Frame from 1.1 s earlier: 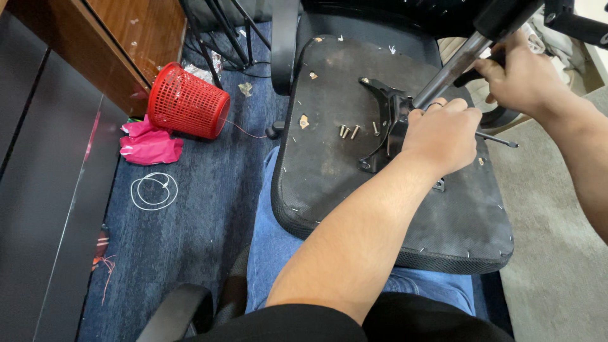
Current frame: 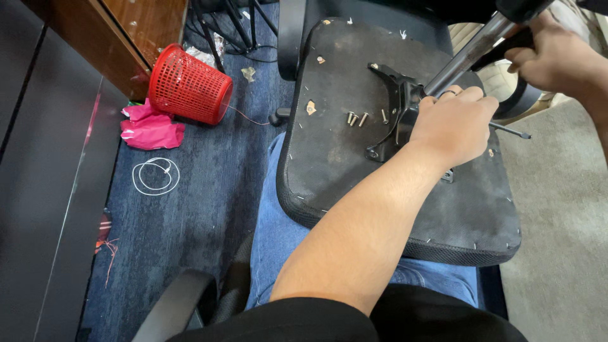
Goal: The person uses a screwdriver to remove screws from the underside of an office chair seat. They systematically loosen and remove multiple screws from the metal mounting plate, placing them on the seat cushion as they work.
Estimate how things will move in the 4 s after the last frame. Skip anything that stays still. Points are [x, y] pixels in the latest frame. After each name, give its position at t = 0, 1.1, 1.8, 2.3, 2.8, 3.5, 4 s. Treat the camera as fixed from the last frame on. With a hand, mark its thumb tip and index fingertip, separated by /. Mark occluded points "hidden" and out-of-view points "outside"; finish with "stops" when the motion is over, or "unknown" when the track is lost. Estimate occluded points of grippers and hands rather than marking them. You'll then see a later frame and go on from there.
black-handled screwdriver: [499, 51] [498, 64] [499, 61] [501, 60] [495, 70] [487, 72] hidden
left hand: [479, 127]/[485, 118] [479, 129]/[487, 119] [478, 128]/[488, 119] [479, 127]/[488, 119] [480, 130]/[485, 122] [481, 128]/[487, 121] [456, 129]/[456, 102]
right hand: [512, 53]/[518, 32] [504, 58]/[526, 42] [498, 72]/[508, 50] [500, 65]/[512, 47] [481, 82]/[488, 69] [460, 135]/[462, 123] [483, 143]/[513, 129]

